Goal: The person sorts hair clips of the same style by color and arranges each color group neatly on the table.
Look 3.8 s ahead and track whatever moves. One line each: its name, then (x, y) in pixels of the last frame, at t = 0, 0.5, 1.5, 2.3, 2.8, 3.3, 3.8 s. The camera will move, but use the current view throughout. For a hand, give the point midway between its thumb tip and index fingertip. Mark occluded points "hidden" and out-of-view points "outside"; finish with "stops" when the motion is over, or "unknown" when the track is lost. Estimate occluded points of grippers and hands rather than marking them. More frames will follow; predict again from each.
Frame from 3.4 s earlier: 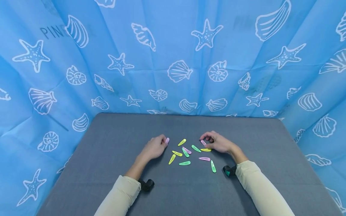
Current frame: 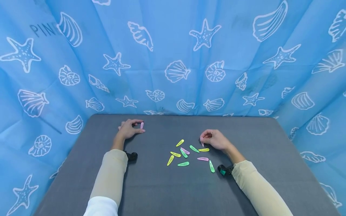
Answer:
pink hair clip: (202, 143) (177, 133) (150, 126) stops
right hand: (204, 139) (180, 129) (154, 123) (154, 123) (166, 136) (186, 147) (189, 151)

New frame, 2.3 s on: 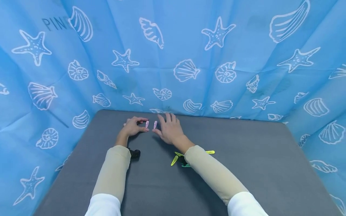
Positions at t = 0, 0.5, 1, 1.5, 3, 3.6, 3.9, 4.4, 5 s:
pink hair clip: (190, 152) (190, 152) (190, 152) (190, 152) (189, 151) (192, 149) (186, 143) (172, 131) (164, 125)
right hand: (159, 122) (172, 136) (192, 148) (194, 153) (195, 152) (195, 145) (188, 136) (174, 127) (166, 121)

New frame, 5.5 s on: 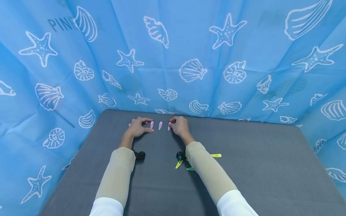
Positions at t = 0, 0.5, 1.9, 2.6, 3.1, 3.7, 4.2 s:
pink hair clip: (214, 165) (214, 165) (214, 165) (214, 165) (215, 161) (215, 155) (199, 141)
right hand: (172, 123) (173, 119) (214, 149) (217, 164) (217, 164) (217, 150) (201, 136)

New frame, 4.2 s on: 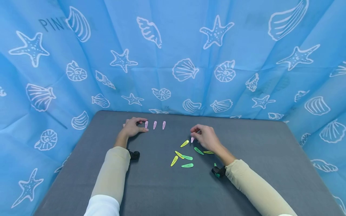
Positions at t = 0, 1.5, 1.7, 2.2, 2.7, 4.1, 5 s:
pink hair clip: (192, 139) (174, 125) stops
left hand: (151, 125) (150, 124) (151, 124) (151, 124) (151, 124) (172, 139) (180, 160)
right hand: (194, 133) (176, 121) (176, 122) (175, 121) (178, 121) (209, 143) (214, 152)

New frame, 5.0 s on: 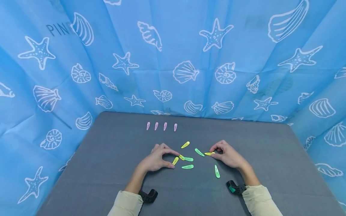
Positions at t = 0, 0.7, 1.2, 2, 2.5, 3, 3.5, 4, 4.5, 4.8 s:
yellow hair clip: (176, 161) (169, 160) (151, 144) (144, 140) stops
yellow hair clip: (210, 154) (210, 154) (210, 154) (210, 154) (212, 152) (207, 146) (180, 143) (157, 141) (153, 140) (154, 140)
left hand: (180, 161) (175, 158) (156, 141) (149, 139) stops
right hand: (214, 154) (214, 154) (214, 154) (216, 155) (219, 151) (208, 142) (182, 141) (160, 138) (156, 137) (156, 137)

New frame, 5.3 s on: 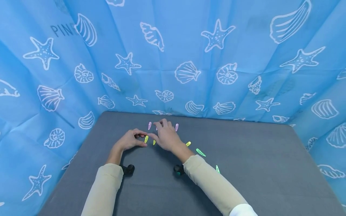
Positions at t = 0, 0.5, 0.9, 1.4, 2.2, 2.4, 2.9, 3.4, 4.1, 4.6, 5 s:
yellow hair clip: (188, 144) (188, 144) (188, 144) (188, 144) (183, 143) (179, 142) (164, 139) stops
right hand: (155, 129) (165, 133) (178, 140) (187, 144) (187, 141) (182, 140) (167, 137) (167, 137) (169, 136) (175, 145) (180, 150)

